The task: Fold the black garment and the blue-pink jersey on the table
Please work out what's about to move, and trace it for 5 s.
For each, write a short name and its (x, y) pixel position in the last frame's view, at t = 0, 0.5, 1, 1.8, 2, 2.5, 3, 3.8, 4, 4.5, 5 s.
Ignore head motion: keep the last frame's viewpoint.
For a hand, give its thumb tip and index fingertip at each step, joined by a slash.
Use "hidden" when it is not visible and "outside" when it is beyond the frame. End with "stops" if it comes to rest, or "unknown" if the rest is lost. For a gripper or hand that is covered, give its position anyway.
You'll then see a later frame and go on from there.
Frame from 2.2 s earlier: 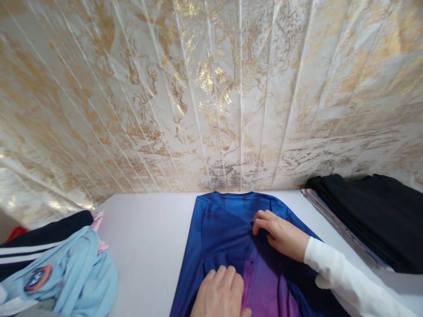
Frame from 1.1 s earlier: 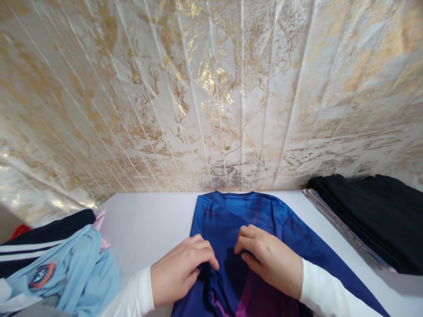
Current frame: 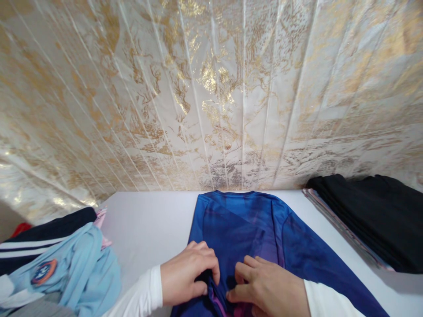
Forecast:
left hand: (208, 291)/(215, 287) (208, 285)/(217, 289) (217, 291)/(221, 286) (192, 261)/(204, 236) (190, 306)/(202, 277) (199, 316)/(208, 285) outside/(238, 296) (237, 302)/(240, 275) (239, 289)/(228, 243) (225, 225)/(222, 222) (222, 217)/(224, 217)
right hand: (241, 311)/(226, 305) (239, 316)/(228, 305) (236, 313)/(228, 309) (226, 305)/(227, 298) (219, 305)/(215, 291) (250, 299)/(224, 280) (341, 280)/(346, 278) (251, 204)/(249, 203) (277, 201)/(264, 196) (272, 198)/(261, 195) (267, 197)/(259, 195)

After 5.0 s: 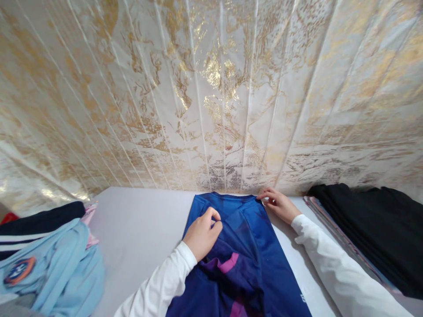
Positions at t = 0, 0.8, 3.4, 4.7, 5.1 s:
blue-pink jersey: (235, 255) (236, 264) (238, 251) (243, 252) (241, 257)
left hand: (219, 222)/(220, 222) (220, 223)/(225, 217) outside/(278, 309) (236, 291)/(250, 282) (212, 261)/(213, 256)
right hand: (266, 202)/(258, 200) (267, 197)/(266, 198) (292, 213)/(269, 204) (250, 218)/(243, 215) (250, 221)/(241, 216)

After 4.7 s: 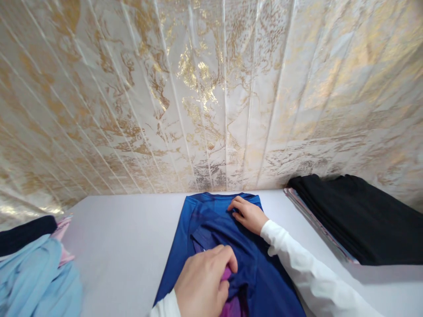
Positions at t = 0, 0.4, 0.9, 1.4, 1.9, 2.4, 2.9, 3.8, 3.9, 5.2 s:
blue-pink jersey: (228, 247) (227, 252) (226, 254) (225, 252) (225, 257) (226, 253) (223, 260) (224, 256) (224, 254) (224, 258)
left hand: (220, 285)/(234, 274) (198, 260)/(199, 255) (200, 231)/(202, 231) (200, 231)/(205, 229) (202, 238)/(204, 233) (218, 277)/(220, 286) (194, 246)/(198, 246) (237, 314)/(236, 293) (241, 308)/(241, 295) (227, 312)/(233, 310)
right hand: (235, 214)/(228, 212) (235, 217)/(226, 213) (270, 213)/(255, 206) (254, 197)/(246, 196) (251, 235)/(245, 239) (253, 309)/(240, 296) (251, 301)/(236, 301) (252, 266)/(245, 270) (263, 277)/(255, 278) (275, 300)/(252, 310)

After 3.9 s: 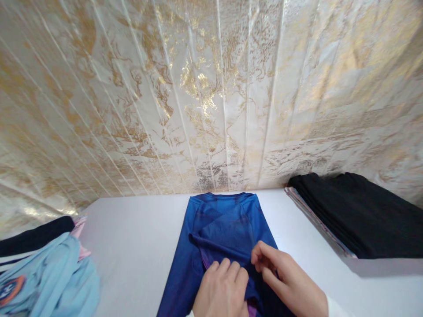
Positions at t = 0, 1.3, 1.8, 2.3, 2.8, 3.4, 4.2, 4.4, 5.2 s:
blue-pink jersey: (226, 249) (226, 253) (226, 256) (227, 254) (226, 246) (226, 241) (228, 253) (231, 258) (227, 264)
left hand: (243, 298)/(243, 287) (229, 300)/(235, 299) (203, 259)/(218, 256) (204, 260)/(213, 237) (243, 288)/(250, 262) (282, 279)/(272, 240) (244, 250)/(237, 221) (236, 247)/(231, 220) outside/(259, 277)
right hand: (262, 269)/(255, 270) (273, 289)/(252, 298) outside/(227, 308) outside/(222, 294) (236, 234)/(229, 214) (254, 193)/(249, 195) (245, 217)/(237, 204) (238, 230)/(235, 211) (244, 246)/(237, 223)

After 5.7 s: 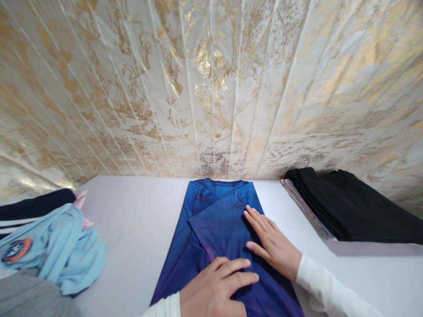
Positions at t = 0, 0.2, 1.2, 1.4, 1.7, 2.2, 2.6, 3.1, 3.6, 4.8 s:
blue-pink jersey: (225, 245) (225, 244) (223, 229) (223, 229) (221, 219) (223, 221) (223, 223) stops
left hand: outside outside (191, 238)/(200, 223) (188, 203)/(197, 194) (192, 183)/(197, 181) (197, 181)/(195, 183) (196, 182)/(192, 182) (194, 186)/(200, 181) (209, 204)/(207, 191) (212, 206)/(204, 189)
right hand: (247, 241)/(244, 211) (247, 244)/(244, 214) (259, 212)/(253, 198) (244, 207)/(240, 194) (255, 186)/(244, 179) (251, 182)/(244, 182) (252, 182)/(246, 184) (235, 202)/(235, 188) (236, 203)/(237, 190) (230, 208)/(234, 192)

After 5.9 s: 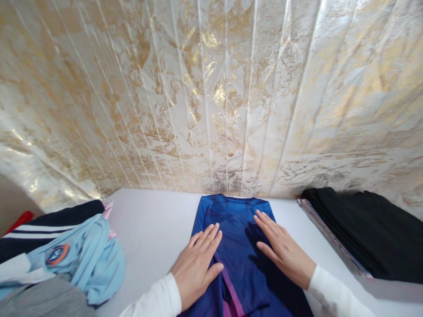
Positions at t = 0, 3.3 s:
blue-pink jersey: (239, 257) (240, 292)
left hand: (222, 265)/(225, 232) outside
right hand: (257, 244)/(251, 219) outside

